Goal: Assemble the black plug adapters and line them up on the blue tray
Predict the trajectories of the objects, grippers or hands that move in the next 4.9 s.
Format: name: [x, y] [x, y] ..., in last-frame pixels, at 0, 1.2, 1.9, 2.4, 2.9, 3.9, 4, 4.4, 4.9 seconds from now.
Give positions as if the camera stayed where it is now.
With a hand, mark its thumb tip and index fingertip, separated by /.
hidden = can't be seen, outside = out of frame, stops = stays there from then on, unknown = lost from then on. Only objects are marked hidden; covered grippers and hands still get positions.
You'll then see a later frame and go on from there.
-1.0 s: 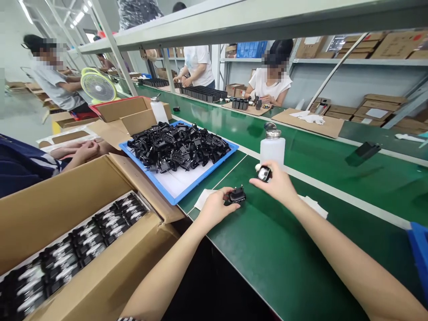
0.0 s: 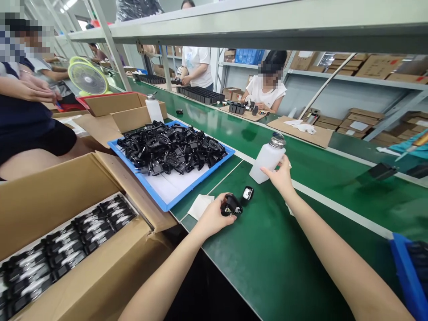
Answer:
black plug adapter: [231, 206] [229, 208] [230, 207] [233, 205] [234, 204] hidden hidden outside hidden
black two-pin plug cap: hidden hidden hidden hidden hidden hidden hidden [170, 142] [266, 193]
left hand: [235, 217]/[234, 196] [233, 215]/[232, 199] [232, 214]/[232, 201] [231, 214]/[226, 210] [229, 217]/[227, 206] unknown
right hand: [265, 165]/[281, 154] [234, 208]/[234, 205] [235, 208]/[233, 203] [234, 212]/[235, 208] [234, 213]/[235, 208] unknown

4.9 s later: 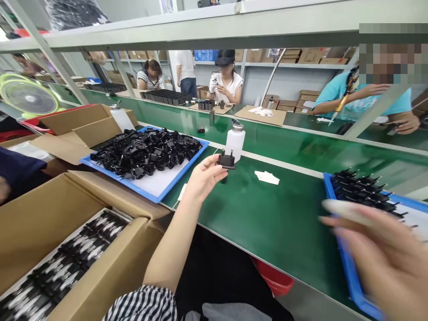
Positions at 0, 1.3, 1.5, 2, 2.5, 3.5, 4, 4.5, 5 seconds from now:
black two-pin plug cap: [227, 161] [228, 164] [229, 165] [224, 169] [225, 170] [228, 167] [225, 170] [225, 171] [223, 173]
black adapter body: [201, 130] [201, 130] [201, 130] [201, 130] [201, 130] [201, 130] [260, 142] [251, 155] [240, 172]
left hand: [222, 166]/[221, 157] [222, 179]/[221, 165] [223, 178]/[223, 172] [223, 180]/[216, 168] [222, 179]/[220, 169] [224, 180]/[221, 175] [230, 174]/[231, 170] [231, 174]/[231, 173] [223, 183]/[220, 174]
right hand: [288, 211]/[280, 194] [228, 164]/[227, 163] [230, 164]/[228, 163] [225, 169]/[222, 166] [226, 175]/[225, 169] [226, 176]/[226, 173] [259, 146]/[268, 143] unknown

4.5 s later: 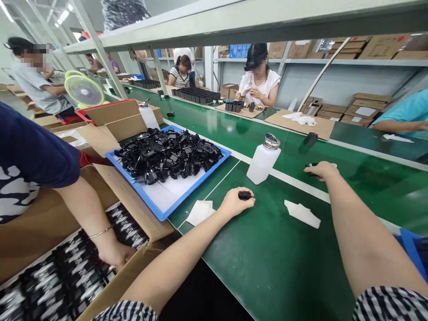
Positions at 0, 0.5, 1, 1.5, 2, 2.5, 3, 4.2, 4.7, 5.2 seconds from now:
black adapter body: [245, 196] [239, 200] [327, 295] outside outside outside hidden hidden hidden hidden
black two-pin plug cap: [245, 193] [242, 196] [339, 282] outside outside outside hidden hidden hidden hidden
black adapter body: [285, 179] [266, 201] [257, 213] [257, 213] [257, 213] [257, 213] [257, 213] [257, 213] [257, 213] [250, 217]
left hand: [253, 200]/[252, 198] [240, 210]/[238, 197] [321, 310]/[312, 259] unknown

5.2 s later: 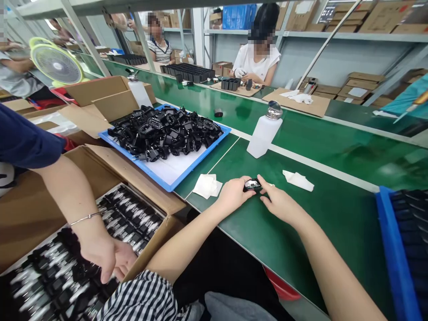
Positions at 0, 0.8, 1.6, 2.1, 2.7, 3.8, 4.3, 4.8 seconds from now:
black adapter body: [252, 185] [251, 185] [231, 184] [231, 184] [231, 181] [236, 183] [233, 173] [233, 175]
black two-pin plug cap: hidden hidden hidden [236, 163] [232, 178] [236, 178] [234, 169] [234, 169]
black adapter body: [219, 113] [219, 113] [219, 113] [219, 113] [219, 113] [219, 113] [295, 138] [307, 124]
left hand: [254, 192]/[253, 180] [251, 196]/[248, 175] [188, 149]/[188, 146] [226, 170]/[228, 160] [231, 187]/[230, 176] [229, 189]/[228, 180] [230, 180]/[229, 166] [196, 150]/[189, 143]
right hand: [264, 195]/[257, 174] [304, 158]/[303, 152] [233, 190]/[226, 177] [236, 166]/[237, 163] [233, 184]/[230, 179] [242, 187]/[242, 180] [289, 138]/[300, 132] [288, 133]/[291, 130]

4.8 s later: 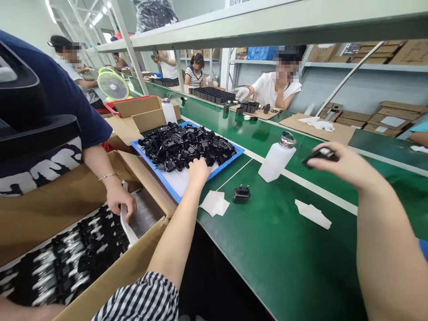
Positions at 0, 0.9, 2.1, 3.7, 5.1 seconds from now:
black adapter body: [321, 157] [243, 221] [239, 221] [243, 222] [236, 230]
black two-pin plug cap: hidden [247, 190] [268, 182] [250, 214] [245, 218]
left hand: [209, 166]/[204, 159] [243, 191]/[237, 185] [244, 229]/[239, 210] [244, 225]/[237, 220] [245, 237]/[237, 236]
right hand: [302, 163]/[305, 159] [250, 194]/[243, 177] [266, 183]/[268, 180] [244, 221]/[241, 215] [242, 228]/[241, 220]

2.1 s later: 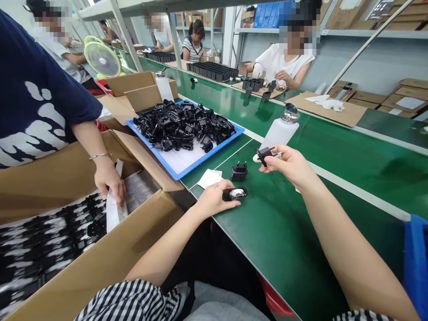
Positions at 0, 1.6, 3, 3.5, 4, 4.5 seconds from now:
black adapter body: [239, 173] [239, 173] [239, 173] [239, 173] [254, 179] hidden
black two-pin plug cap: [240, 168] [240, 168] [240, 168] [240, 168] [256, 176] hidden
black adapter body: [234, 194] [237, 195] [230, 202] [239, 190] [252, 193] hidden
black two-pin plug cap: [265, 156] [246, 189] [240, 192] [247, 186] [254, 187] hidden
left hand: [239, 203]/[234, 186] [238, 199]/[232, 196] [239, 210]/[232, 209] [239, 196]/[234, 182] [249, 203]/[250, 178] [254, 236]/[257, 223]
right hand: [263, 157]/[265, 155] [239, 196]/[237, 191] [237, 202]/[236, 196] [245, 197]/[242, 183] [244, 204]/[252, 171] unknown

